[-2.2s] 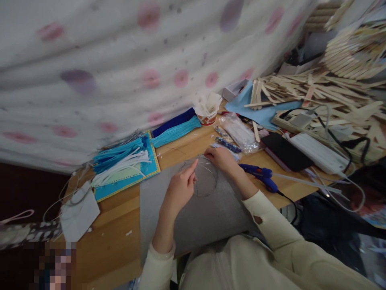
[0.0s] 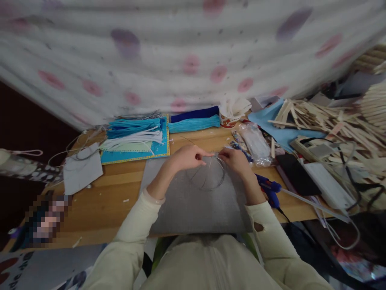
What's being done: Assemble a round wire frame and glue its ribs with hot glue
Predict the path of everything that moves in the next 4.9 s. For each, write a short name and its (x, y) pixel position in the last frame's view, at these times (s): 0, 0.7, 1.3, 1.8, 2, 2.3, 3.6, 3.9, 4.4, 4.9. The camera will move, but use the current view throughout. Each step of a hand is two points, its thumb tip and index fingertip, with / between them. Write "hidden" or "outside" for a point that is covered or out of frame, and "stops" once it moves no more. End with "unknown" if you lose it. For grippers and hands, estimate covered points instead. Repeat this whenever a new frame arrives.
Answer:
blue hot glue gun: (270, 188) (270, 188) (270, 188) (270, 188) (270, 188) (270, 188) (267, 186) (272, 178) (259, 172) (271, 180)
left hand: (204, 164)/(212, 155) (200, 163)/(214, 156) (203, 162)/(214, 155) (203, 163)/(212, 156) (203, 162)/(213, 155) (203, 162)/(214, 156) (204, 162)/(214, 156) (202, 159)/(212, 155) (204, 159)/(212, 155) (207, 154)/(208, 155)
right hand: (221, 156)/(218, 156) (223, 156)/(219, 157) (223, 156)/(219, 157) (223, 157)/(219, 157) (224, 158)/(220, 158) (224, 158)/(220, 158) (258, 188)/(262, 191) (258, 179)/(258, 184) (249, 174)/(249, 181) (256, 180)/(257, 189)

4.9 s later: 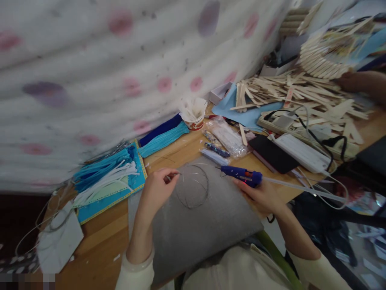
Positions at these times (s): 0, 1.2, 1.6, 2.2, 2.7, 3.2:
blue hot glue gun: (246, 176) (274, 221) (282, 225) (283, 223) (284, 221) (272, 216)
thin curved wire rib: (186, 167) (176, 195) (172, 197) (173, 198) (173, 200) (178, 201)
left hand: (177, 174)/(179, 174) (159, 224)/(167, 219) (158, 225)/(163, 223) (159, 223)/(163, 223) (160, 223)/(164, 223) (164, 221)/(171, 220)
right hand: (233, 180)/(239, 187) (264, 227)/(255, 218) (273, 242)/(253, 220) unknown

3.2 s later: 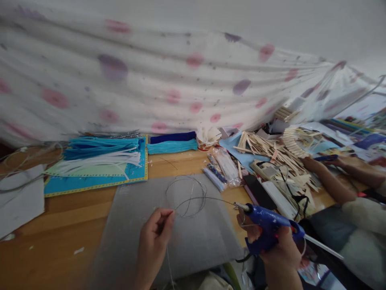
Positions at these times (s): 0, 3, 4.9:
blue hot glue gun: (273, 225) (278, 249) (288, 241)
thin curved wire rib: (188, 200) (179, 200) (180, 200)
left hand: (174, 213)/(173, 217) (163, 224)/(162, 222) (165, 221)/(165, 221)
right hand: (284, 228)/(256, 237) (273, 260)/(255, 244) (310, 268)/(262, 245)

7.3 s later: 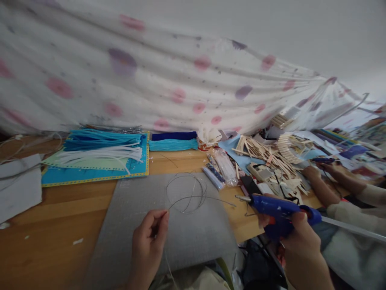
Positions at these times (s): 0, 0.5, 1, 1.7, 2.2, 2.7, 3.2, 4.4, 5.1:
blue hot glue gun: (281, 212) (287, 209) (256, 223) (235, 219) (235, 223) (235, 222) (236, 221) (224, 225) (218, 233)
thin curved wire rib: (182, 199) (186, 195) (143, 176) (144, 177) (145, 177) (139, 179) (136, 179) (135, 179) (131, 181)
left hand: (167, 215)/(168, 218) (172, 212)/(171, 215) (139, 182)/(139, 183) (140, 183)/(141, 185) (141, 186)/(141, 187) (135, 187)/(136, 188) (132, 187)/(132, 188) (129, 187)/(130, 190) (128, 189)/(129, 191)
right hand: (299, 215)/(259, 199) (295, 215)/(263, 200) (264, 226)/(240, 215) (240, 218)/(221, 209) (237, 224)/(220, 215) (238, 222)/(220, 217) (238, 223)/(221, 216) (227, 216)/(216, 236) (222, 215)/(216, 258)

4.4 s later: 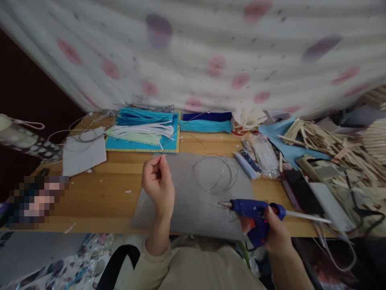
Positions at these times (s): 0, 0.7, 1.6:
blue hot glue gun: (256, 214) (246, 220) (248, 217)
right hand: (262, 207)/(244, 222) (255, 204)/(240, 241) (256, 204)/(242, 240)

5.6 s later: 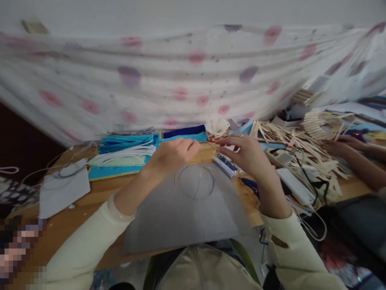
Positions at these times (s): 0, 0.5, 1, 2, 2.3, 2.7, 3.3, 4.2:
thin curved wire rib: (197, 145) (201, 146) (196, 158) (193, 164) stops
left hand: (186, 145)/(192, 152) (202, 148)/(200, 150) (187, 171)/(189, 171) (191, 175)/(195, 177) (191, 178)/(195, 179) (190, 179)/(194, 180) stops
right hand: (217, 147)/(216, 145) (215, 147)/(212, 148) (210, 155)/(206, 156) (212, 160)/(208, 161) (212, 161)/(208, 163) stops

